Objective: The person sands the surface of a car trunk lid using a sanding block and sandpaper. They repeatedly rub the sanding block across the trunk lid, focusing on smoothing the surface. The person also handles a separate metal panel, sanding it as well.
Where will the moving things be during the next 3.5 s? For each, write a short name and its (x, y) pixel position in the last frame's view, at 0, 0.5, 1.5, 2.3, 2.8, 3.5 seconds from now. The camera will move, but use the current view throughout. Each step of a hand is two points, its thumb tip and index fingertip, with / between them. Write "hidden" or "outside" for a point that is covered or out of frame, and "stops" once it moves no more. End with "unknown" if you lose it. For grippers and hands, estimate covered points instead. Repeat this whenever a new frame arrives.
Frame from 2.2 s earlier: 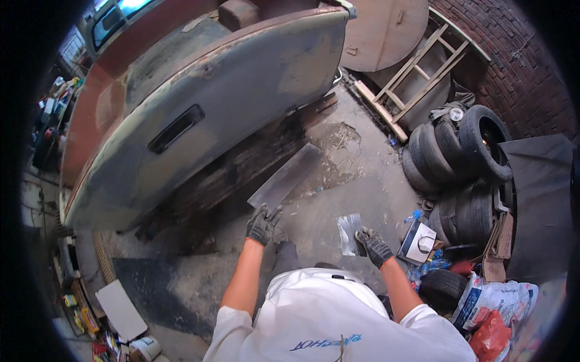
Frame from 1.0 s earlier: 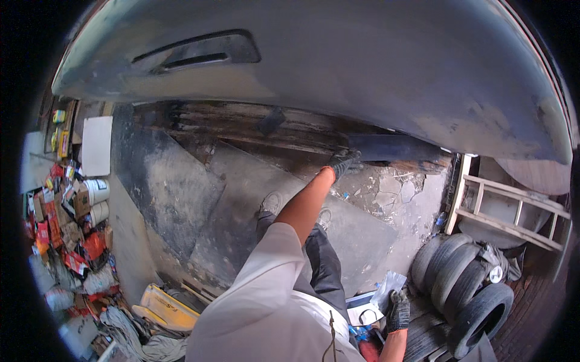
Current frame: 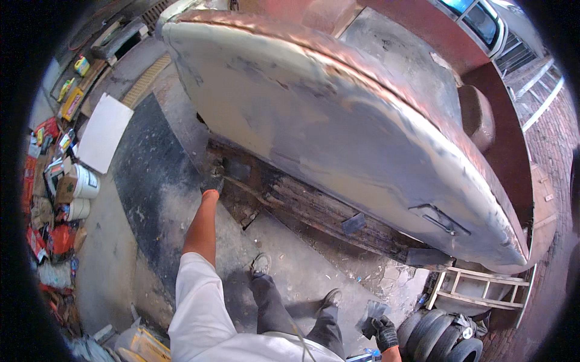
small dark rectangular scraper blade: (372, 319) (363, 314) (372, 347) (214, 361) (217, 208) (310, 289)
putty-edged shiny metal scraper blade: (236, 169) (241, 174) hidden hidden (47, 198) hidden
left hand: (220, 170)/(216, 163) (240, 175)/(232, 166) (267, 304)/(264, 253) (168, 290)/(174, 260) (182, 149)/(197, 124) (273, 201)/(283, 179)
right hand: (374, 320)/(376, 323) (363, 317)/(364, 316) (350, 361)/(357, 353) outside (223, 278)/(217, 231) (302, 326)/(324, 288)

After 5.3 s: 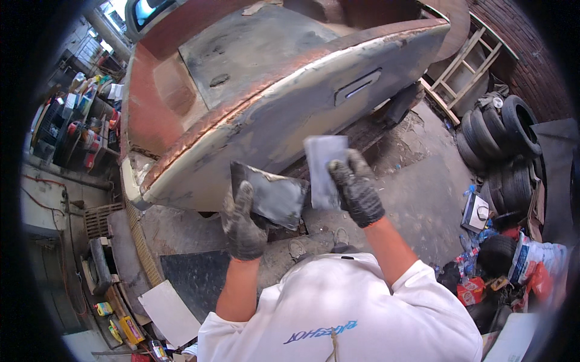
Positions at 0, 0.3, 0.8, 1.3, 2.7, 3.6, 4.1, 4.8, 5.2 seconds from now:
small dark rectangular scraper blade: (326, 171) (331, 177) (319, 191) (302, 203) (413, 72) (406, 54) (401, 54) (408, 60) (400, 55)
putty-edged shiny metal scraper blade: (270, 195) (295, 209) (246, 191) (273, 202) (343, 192) (374, 139) (375, 137) (379, 141) (382, 141)
left hand: (250, 188)/(252, 173) (278, 205)/(273, 195) (234, 196)/(219, 185) (274, 209)/(260, 189) (339, 188)/(330, 186) (372, 135)/(363, 136) (373, 132)/(366, 134) (379, 136)/(368, 138) (381, 136)/(371, 138)
right hand: (332, 172)/(331, 160) (333, 188)/(333, 177) (322, 189)/(321, 179) (307, 197)/(309, 186) (417, 73)/(418, 70) (407, 68)/(410, 52) (399, 69)/(404, 53) (405, 73)/(404, 59) (397, 63)/(396, 50)

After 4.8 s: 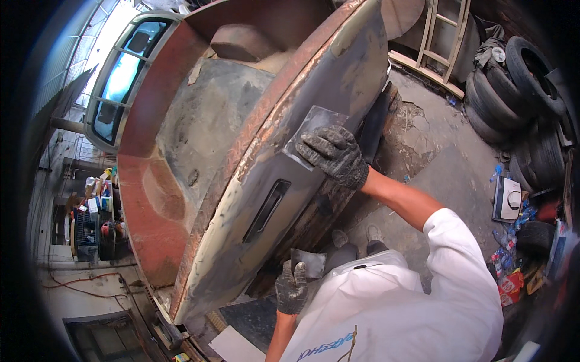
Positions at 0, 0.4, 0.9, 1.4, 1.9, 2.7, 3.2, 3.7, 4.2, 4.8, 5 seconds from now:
small dark rectangular scraper blade: (314, 136) (293, 145) (296, 145) (298, 148) (282, 160) (285, 160) (299, 147) (303, 176) (313, 291) (352, 348) (380, 312)
putty-edged shiny metal scraper blade: (308, 263) (311, 262) (308, 264) (311, 259) (307, 264) (305, 264) (307, 262) (296, 270) (295, 307) (320, 351) (394, 341)
left hand: (302, 264)/(297, 261) (305, 263)/(300, 261) (302, 264)/(298, 262) (304, 260)/(299, 258) (300, 263)/(296, 261) (300, 265)/(296, 263) (305, 268)/(302, 263) (287, 270)/(285, 269) (287, 308)/(281, 306) (315, 354)/(314, 345) (375, 341)/(378, 330)
right hand: (318, 158)/(301, 148) (293, 161)/(282, 144) (299, 167)/(286, 148) (303, 168)/(292, 147) (280, 179)/(275, 154) (284, 177)/(274, 159) (300, 169)/(289, 153) (314, 185)/(298, 172) (324, 295)/(318, 287) (360, 341)/(348, 338) (382, 313)/(374, 301)

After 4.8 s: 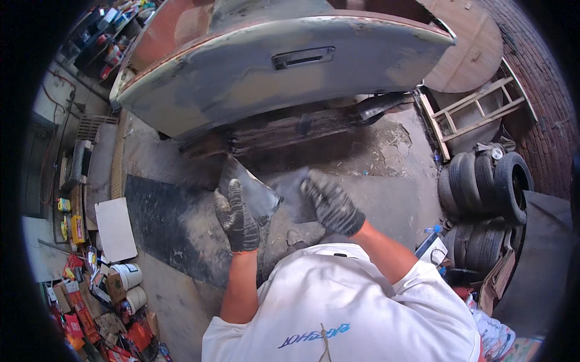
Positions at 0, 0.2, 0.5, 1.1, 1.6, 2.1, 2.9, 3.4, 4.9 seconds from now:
small dark rectangular scraper blade: (296, 194) (331, 188) (351, 227) (415, 213) (405, 232) (358, 244) (356, 254) (372, 246) (357, 263)
putty-edged shiny metal scraper blade: (250, 190) (329, 230) (351, 230) (386, 260) (362, 269) (330, 277) (332, 284) (318, 275) (330, 286)
left hand: (246, 185)/(247, 184) (314, 213)/(320, 205) (345, 217)/(342, 202) (387, 248)/(381, 247) (362, 254)/(359, 252) (327, 264)/(327, 259) (331, 265)/(330, 259) (319, 261)/(317, 253) (333, 271)/(330, 264)
right hand: (311, 190)/(305, 173) (335, 188)/(331, 174) (359, 232)/(353, 214) (414, 225)/(410, 217) (398, 244)/(397, 235) (368, 255)/(349, 242) (361, 272)/(348, 254) (373, 260)/(367, 248) (359, 273)/(351, 261)

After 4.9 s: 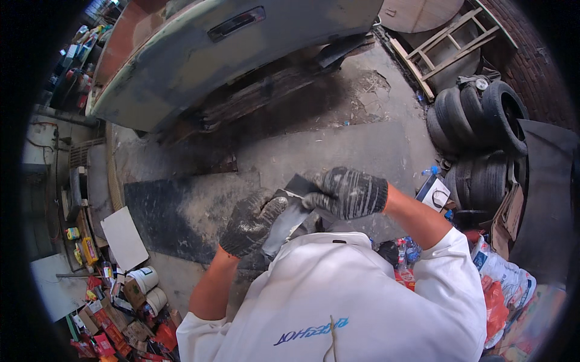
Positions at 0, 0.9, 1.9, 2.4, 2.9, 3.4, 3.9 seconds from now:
small dark rectangular scraper blade: (305, 191) (303, 191) (326, 131) (309, 144) (312, 164) (324, 142) (300, 157)
putty-edged shiny metal scraper blade: (285, 223) (276, 208) (294, 199) (294, 207) (245, 180) (319, 197) (294, 191)
left hand: (283, 205)/(282, 199) (252, 181)/(254, 172) (278, 187)/(281, 186) (279, 189)/(279, 192) (229, 173)/(234, 171) (305, 186)/(308, 190) (271, 177)/(278, 178)
right hand: (307, 201)/(300, 190) (308, 199)/(292, 183) (328, 134)/(333, 124) (308, 154)/(308, 146) (318, 156)/(317, 148) (333, 136)/(309, 147) (301, 154)/(295, 150)

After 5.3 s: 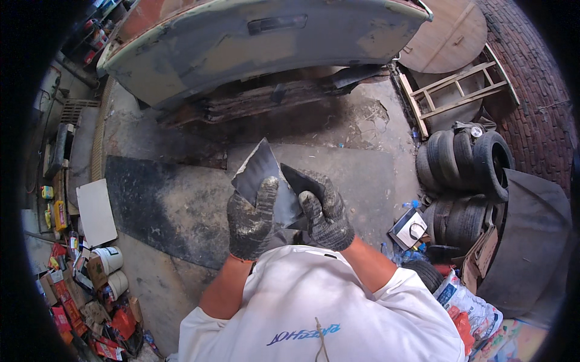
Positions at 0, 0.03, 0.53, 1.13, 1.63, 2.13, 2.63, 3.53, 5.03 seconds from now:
small dark rectangular scraper blade: (301, 184) (300, 184) (303, 198) (308, 221) (302, 216) (298, 177) (313, 166) (285, 198) (308, 174)
putty-edged shiny metal scraper blade: (269, 183) (269, 184) (269, 185) (272, 195) (259, 180) (310, 227) (267, 206) (248, 186) (249, 178)
left hand: (274, 186)/(265, 172) (273, 186)/(265, 171) (280, 189)/(271, 173) (265, 204)/(274, 185) (277, 192)/(277, 174) (310, 233)/(311, 217) (275, 207)/(260, 192) (251, 181)/(244, 176) (257, 199)/(261, 177)
right hand: (302, 194)/(297, 172) (298, 199)/(293, 175) (306, 198)/(299, 187) (314, 204)/(286, 201) (308, 185)/(277, 194) (336, 146)/(283, 154) (316, 173)/(324, 145) (285, 202)/(277, 189) (310, 170)/(328, 160)

